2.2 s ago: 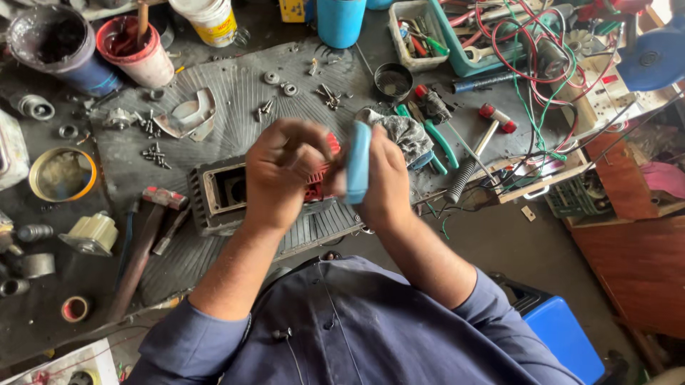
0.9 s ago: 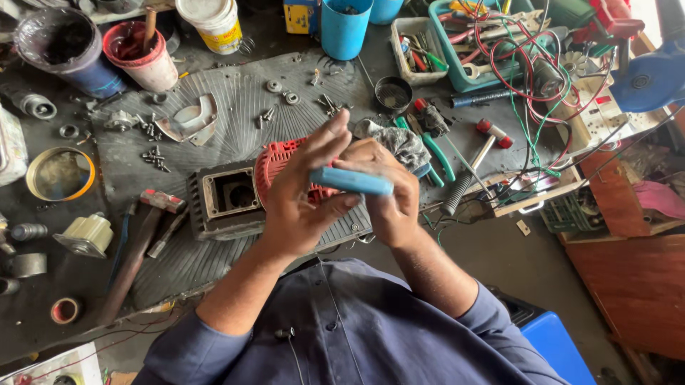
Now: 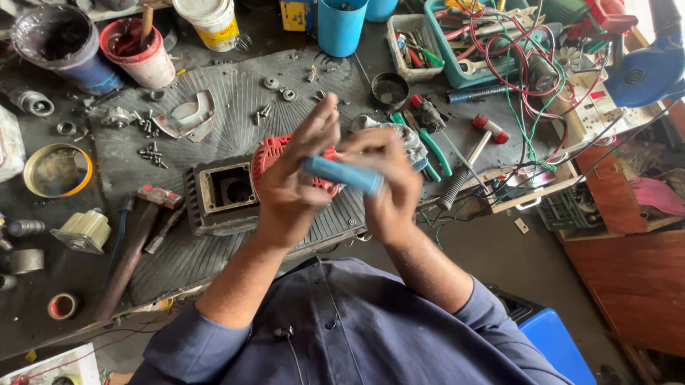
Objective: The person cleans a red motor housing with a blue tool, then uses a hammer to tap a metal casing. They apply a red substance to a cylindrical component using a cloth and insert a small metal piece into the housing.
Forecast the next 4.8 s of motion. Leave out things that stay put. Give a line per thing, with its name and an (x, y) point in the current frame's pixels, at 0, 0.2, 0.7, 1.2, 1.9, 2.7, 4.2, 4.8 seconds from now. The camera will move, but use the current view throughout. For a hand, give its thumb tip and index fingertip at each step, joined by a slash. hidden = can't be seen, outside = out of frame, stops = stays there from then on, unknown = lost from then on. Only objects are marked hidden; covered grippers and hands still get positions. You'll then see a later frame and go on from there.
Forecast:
blue T-handle hex key: (342, 174) (340, 167) (344, 174) (338, 167) (340, 167) (338, 172) (347, 184) (356, 166)
left hand: (327, 196)/(332, 122) (334, 195)/(323, 110) (337, 188)/(321, 116) (351, 186)/(319, 141) (342, 184)/(340, 168) (348, 191)/(347, 181) (354, 236)/(365, 171) (343, 130)/(355, 155)
right hand: (362, 172)/(354, 149) (356, 159)/(345, 140) (386, 185)/(339, 159) (337, 181)/(343, 164) (332, 185)/(333, 176) (331, 196)/(339, 184) (325, 204)/(328, 192) (328, 187)/(337, 167)

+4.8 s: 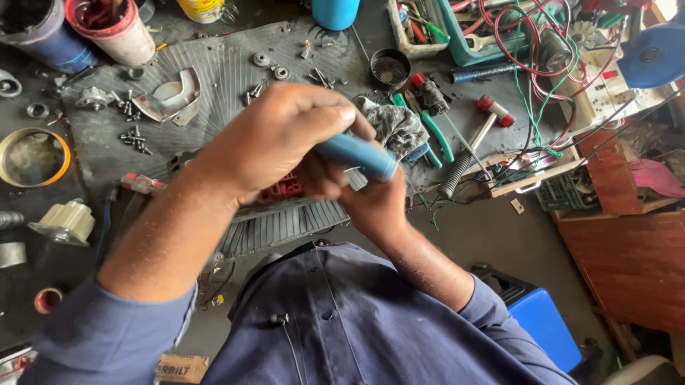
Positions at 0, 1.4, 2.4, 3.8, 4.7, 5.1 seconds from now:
blue T-handle hex key: (356, 155) (360, 156) (165, 156) (174, 169) stops
grey and red motor housing: (273, 195) (273, 195) (273, 195) (303, 208) (268, 177) (261, 177)
left hand: (342, 117)/(356, 144) (352, 177)/(355, 164) (155, 195)/(159, 178) (264, 193)/(233, 151) (275, 246)/(291, 195) (184, 237)/(181, 226)
right hand: (326, 175)/(335, 154) (345, 190)/(355, 173) (303, 120)/(302, 107) (356, 221)/(348, 212) (306, 232)/(303, 265) (321, 306)/(321, 291)

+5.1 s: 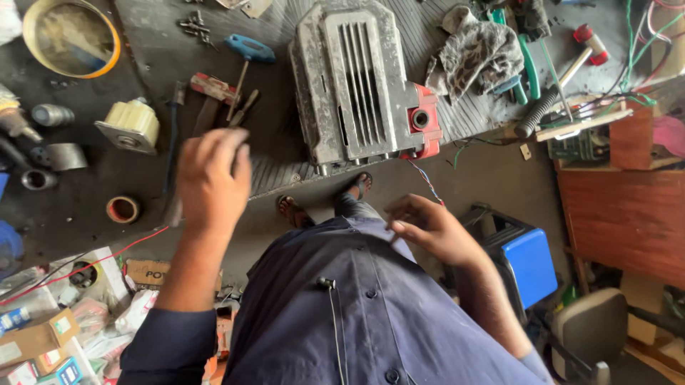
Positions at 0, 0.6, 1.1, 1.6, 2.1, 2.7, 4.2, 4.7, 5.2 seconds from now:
grey and red motor housing: (359, 88) (359, 88) (352, 97) (337, 85) (340, 82) (354, 99) (349, 94) (348, 89) (348, 80)
red-headed steel hammer: (207, 112) (207, 112) (207, 112) (207, 112) (207, 112) (196, 133) (312, 228) (345, 229) (304, 231)
steel chisel punch: (243, 110) (242, 148) (350, 187) (349, 170) (346, 172) (362, 176) stops
left hand: (253, 149)/(251, 135) (244, 174)/(229, 176) (351, 186)/(348, 177) (368, 157)/(368, 158) (361, 172)/(362, 170) (194, 172)/(169, 158) (317, 248)/(309, 234) (353, 249)/(326, 224) (322, 253)/(286, 230)
right hand: (391, 230)/(384, 216) (482, 145)/(479, 129) (420, 155)/(403, 143) (366, 167)/(358, 154) (358, 179)/(357, 162) (370, 182)/(368, 171) (366, 174)/(365, 167) (370, 178)/(363, 169) (367, 177)/(372, 167)

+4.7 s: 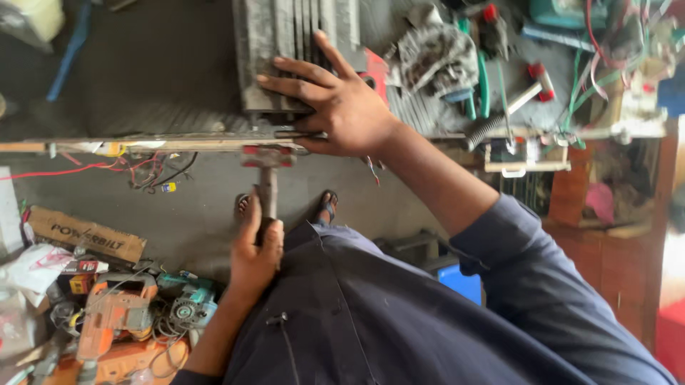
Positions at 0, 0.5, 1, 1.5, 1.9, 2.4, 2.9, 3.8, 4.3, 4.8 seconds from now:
grey and red motor housing: (303, 51) (304, 41) (285, 45) (279, 59) (307, 61) (306, 60) (297, 50) (299, 50) (299, 53) (297, 56)
red-headed steel hammer: (267, 192) (222, 186) (187, 185) (200, 204) (205, 218) (189, 215) (203, 186) (161, 186) (148, 175) (157, 181)
steel chisel punch: (298, 135) (297, 140) (304, 70) (289, 69) (268, 117) (271, 117) (279, 124) stops
left hand: (277, 223)/(253, 189) (244, 223)/(211, 190) (219, 213)/(183, 182) (229, 225)/(195, 193) (236, 236)/(202, 205) (229, 233)/(194, 203) (230, 212)/(196, 177) (221, 207)/(193, 191) (197, 202)/(146, 183) (200, 211)/(153, 188)
right hand: (307, 149)/(302, 137) (305, 148)/(312, 138) (295, 103)/(296, 98) (290, 85)/(285, 81) (273, 136)/(278, 117) (281, 130)/(285, 116) (294, 131)/(268, 120) (292, 131)/(267, 123) (295, 131)/(281, 127) (292, 125)/(281, 122)

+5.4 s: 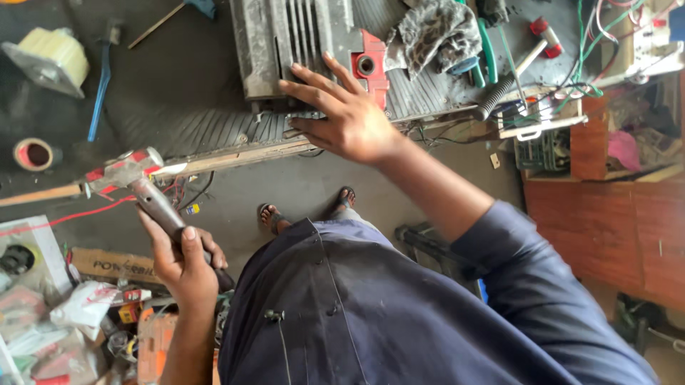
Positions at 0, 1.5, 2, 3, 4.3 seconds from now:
grey and red motor housing: (303, 48) (295, 51) (301, 56) (307, 62) (305, 39)
red-headed steel hammer: (153, 203) (260, 175) (233, 189) (244, 201) (215, 193)
steel chisel punch: (296, 132) (282, 120) (289, 122) (298, 128) (328, 136)
left hand: (191, 229)/(140, 204) (282, 200)/(245, 176) (266, 206)/(229, 194) (286, 213)/(247, 200) (250, 212)/(202, 195)
right hand: (308, 137)/(298, 126) (305, 118)/(293, 112) (311, 113)/(302, 109) (316, 115)/(315, 108) (344, 165)/(333, 156)

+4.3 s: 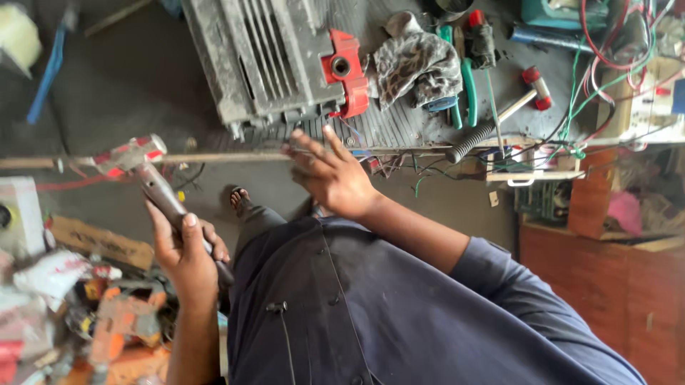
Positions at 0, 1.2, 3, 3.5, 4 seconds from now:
grey and red motor housing: (273, 59) (273, 59) (259, 51) (260, 50) (260, 44)
red-headed steel hammer: (158, 192) (140, 89) stops
steel chisel punch: (298, 152) (225, 108) (128, 56) stops
left hand: (193, 218)/(148, 193) (176, 129)/(208, 115) (318, 80)/(311, 37) (319, 75)/(312, 36) (314, 90)/(309, 43)
right hand: (306, 184)/(296, 173) (220, 175)/(215, 116) unknown

